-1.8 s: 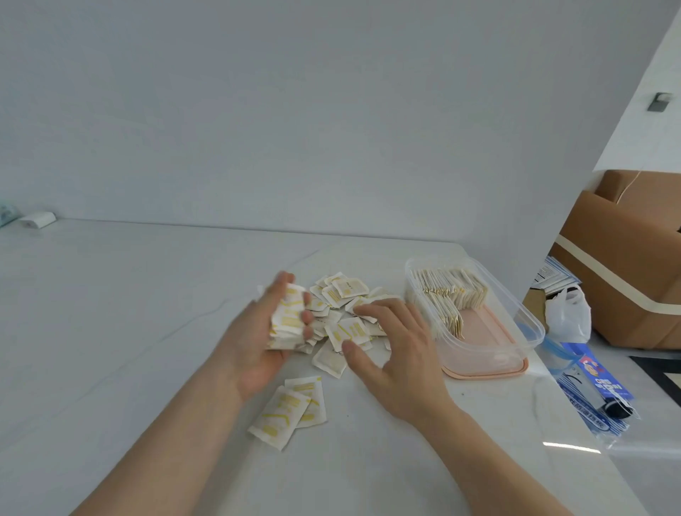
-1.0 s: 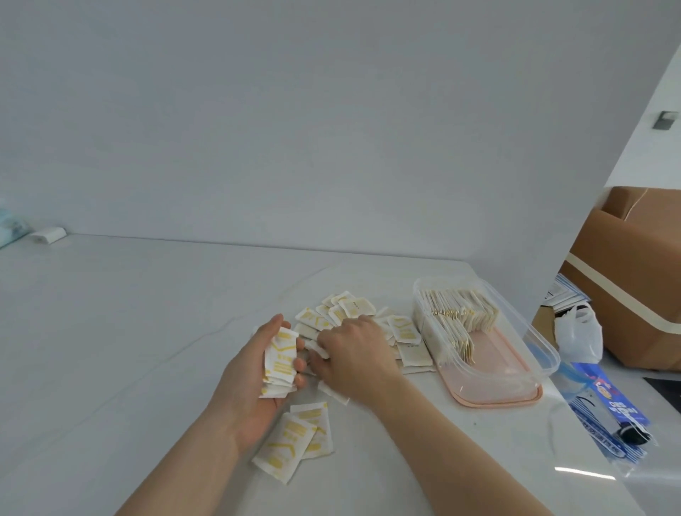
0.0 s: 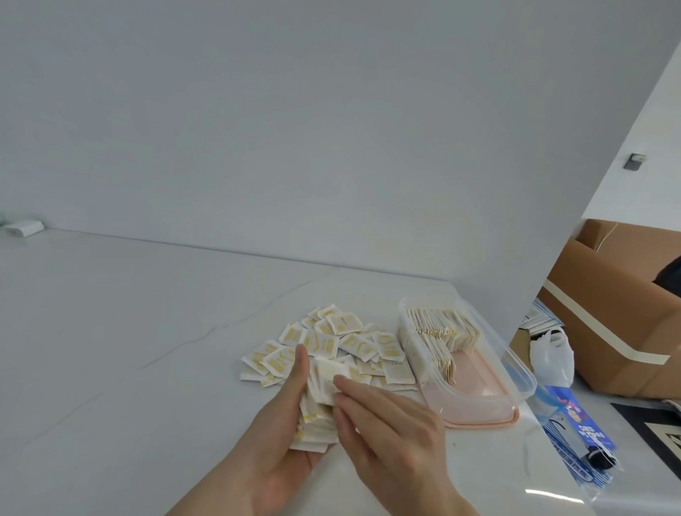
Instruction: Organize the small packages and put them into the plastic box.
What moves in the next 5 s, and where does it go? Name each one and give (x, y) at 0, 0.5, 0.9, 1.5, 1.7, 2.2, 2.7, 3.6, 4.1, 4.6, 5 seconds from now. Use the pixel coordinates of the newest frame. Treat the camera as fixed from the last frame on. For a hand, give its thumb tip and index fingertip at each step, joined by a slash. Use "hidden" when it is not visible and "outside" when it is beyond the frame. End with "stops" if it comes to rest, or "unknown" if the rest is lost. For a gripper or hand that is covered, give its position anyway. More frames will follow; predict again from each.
thick stack of white and yellow packets: (317, 413) (329, 413) (329, 420) (339, 429) (346, 417) (315, 386) (280, 361) (288, 370) (325, 392) (300, 380) (322, 395)
left hand: (309, 345)/(363, 372) (345, 370)/(357, 375) (343, 378)/(360, 383) (358, 380)/(355, 375) (351, 383)/(378, 394) (338, 377)/(340, 354) (295, 347)/(303, 331) (305, 354)/(313, 337) (354, 377)/(324, 352) (328, 370)/(326, 371) (348, 377)/(351, 378)
right hand: (340, 396)/(339, 391) (311, 459)/(345, 359) (313, 456)/(327, 375) (314, 463)/(327, 389) (326, 455)/(338, 376) (352, 396)/(361, 333) (346, 349)/(370, 340) (382, 335)/(380, 336) (352, 395)/(362, 425) (349, 408)/(341, 373) (355, 383)/(364, 393)

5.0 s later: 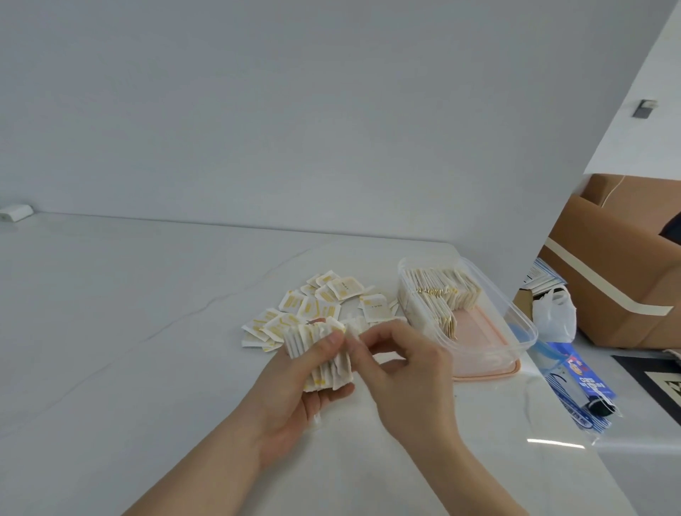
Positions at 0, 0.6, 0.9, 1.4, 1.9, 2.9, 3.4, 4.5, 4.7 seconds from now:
thick stack of white and yellow packets: (319, 354) (332, 369) (332, 373) (250, 321) (268, 328) (276, 334) (280, 336) (320, 350) (315, 345)
small bunch of white and yellow packets: (341, 343) (341, 343) (341, 343) (341, 343) (335, 343) (343, 345) (337, 346) (347, 319) (340, 317)
left hand: (344, 335)/(349, 337) (362, 366)/(361, 334) (356, 370)/(363, 336) (260, 309)/(276, 307) (276, 317)/(293, 315) (292, 325)/(295, 314) (299, 330)/(298, 309) (346, 336)/(348, 321) (332, 330)/(348, 320)
right hand: (351, 341)/(361, 349) (317, 417)/(345, 303) (318, 418)/(343, 301) (326, 354)/(358, 302) (320, 345)/(343, 305) (346, 350)/(352, 319) (339, 346)/(347, 338) (361, 326)/(339, 338) (352, 337)/(335, 355)

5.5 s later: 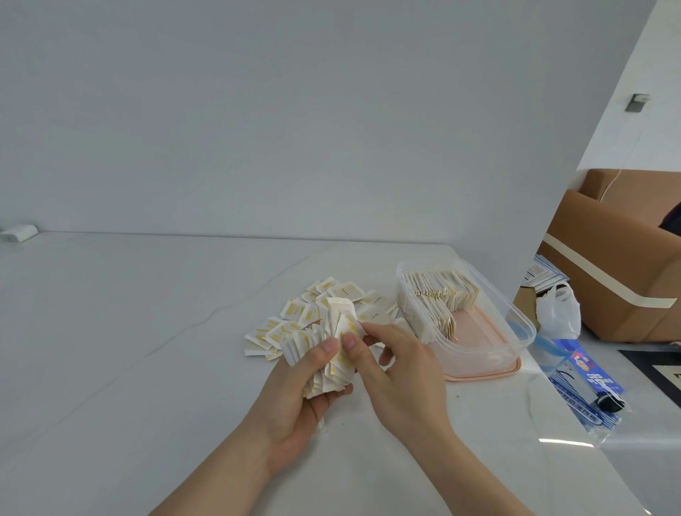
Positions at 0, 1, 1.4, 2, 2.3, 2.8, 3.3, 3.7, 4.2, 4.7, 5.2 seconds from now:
thick stack of white and yellow packets: (321, 353) (328, 354) (329, 355) (312, 351) (309, 351) (334, 337) (481, 272) (495, 292) (468, 296) (461, 308) (458, 311)
small bunch of white and yellow packets: (343, 320) (359, 312) (365, 309) (335, 331) hidden hidden hidden hidden hidden hidden hidden
left hand: (339, 341)/(356, 326) (337, 364)/(355, 341) (338, 363)/(357, 346) (337, 344)/(348, 330) (336, 345)/(347, 336) (316, 308)/(357, 316) (461, 246)/(510, 269) (463, 314)/(463, 322) (454, 306)/(443, 323) (446, 308)/(459, 290) (476, 356)/(456, 354)
right hand: (348, 334)/(351, 331) (388, 319)/(383, 327) (381, 320)/(377, 324) (349, 340)/(348, 329) (344, 345)/(335, 341) (320, 381)/(344, 333) (472, 289)/(498, 300) (492, 307)/(522, 321) (470, 310)/(505, 309) (456, 332)/(486, 317) (475, 327)/(487, 314)

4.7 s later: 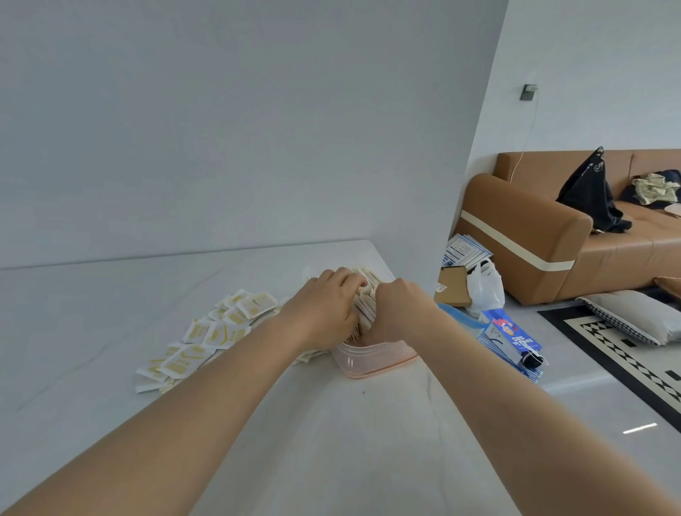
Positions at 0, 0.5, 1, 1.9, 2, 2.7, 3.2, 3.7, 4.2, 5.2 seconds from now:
left hand: (348, 306)/(362, 286) (370, 353)/(358, 352) (370, 354)/(365, 347) (370, 369)/(360, 354) (367, 369)/(361, 354) (366, 372)/(362, 356) (362, 371)/(359, 356) (360, 372)/(362, 353) (356, 364)/(359, 330) (237, 328)/(204, 322)
right hand: (362, 328)/(385, 311) (380, 320)/(386, 307) (367, 332)/(361, 296) (361, 338)/(380, 305) (364, 341)/(380, 306) (382, 334)/(387, 292) (378, 337)/(389, 302) (401, 287)/(379, 284) (385, 287)/(374, 288) (299, 360)/(293, 365)

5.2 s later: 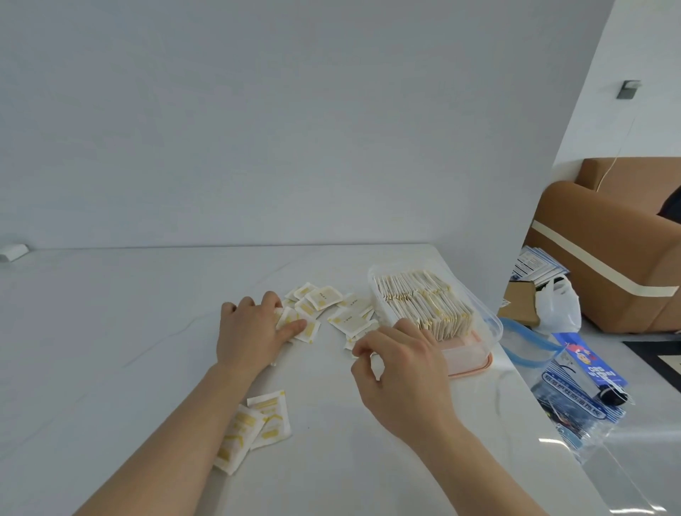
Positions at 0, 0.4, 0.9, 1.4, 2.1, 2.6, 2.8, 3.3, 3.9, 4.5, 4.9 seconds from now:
small stack of white and yellow packets: (296, 325) (299, 292) (350, 334) (347, 357) (379, 333) (379, 324) (374, 317) (494, 307) (504, 303) stops
left hand: (305, 318)/(276, 309) (294, 277)/(286, 287) (307, 258)/(325, 279) (345, 295)/(355, 277) (380, 322)/(389, 344) (375, 312)/(382, 329) (377, 306)/(368, 331) (448, 314)/(458, 308) (457, 325)/(465, 296) (463, 330)/(463, 298) (463, 332)/(469, 299)
right hand: (367, 354)/(361, 357) (359, 340)/(356, 332) (371, 334)/(362, 342) (343, 351)/(338, 357) (398, 304)/(389, 324) (404, 298)/(380, 329) (388, 306)/(386, 345) (504, 302)/(505, 331) (519, 297)/(504, 317) (516, 295)/(501, 312) (515, 294)/(499, 311)

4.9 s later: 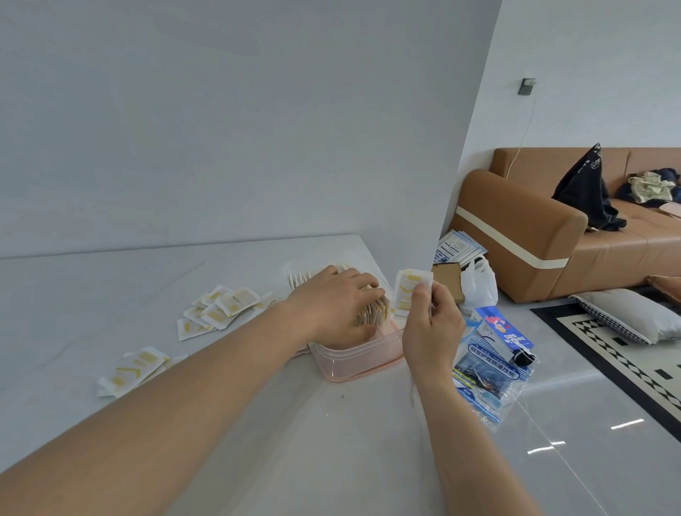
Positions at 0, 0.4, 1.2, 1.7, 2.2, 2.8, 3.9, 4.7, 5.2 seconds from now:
small stack of white and yellow packets: (412, 291) (411, 291) (377, 281) (378, 282) (380, 297) (384, 293) hidden hidden hidden
left hand: (379, 324)/(385, 289) (378, 328)/(382, 299) (378, 327)/(375, 306) (375, 327)/(380, 300) (370, 327)/(376, 296) (352, 318)/(371, 281) (380, 298)/(378, 302) (139, 371)/(120, 373) (157, 346)/(119, 390)
right hand: (424, 282)/(411, 300) (422, 283)/(409, 299) (387, 272)/(390, 286) (379, 279)/(380, 268) (377, 288)/(374, 283) (392, 274)/(380, 274) (396, 284)/(392, 304) (171, 334)/(202, 279) (203, 304)/(220, 313)

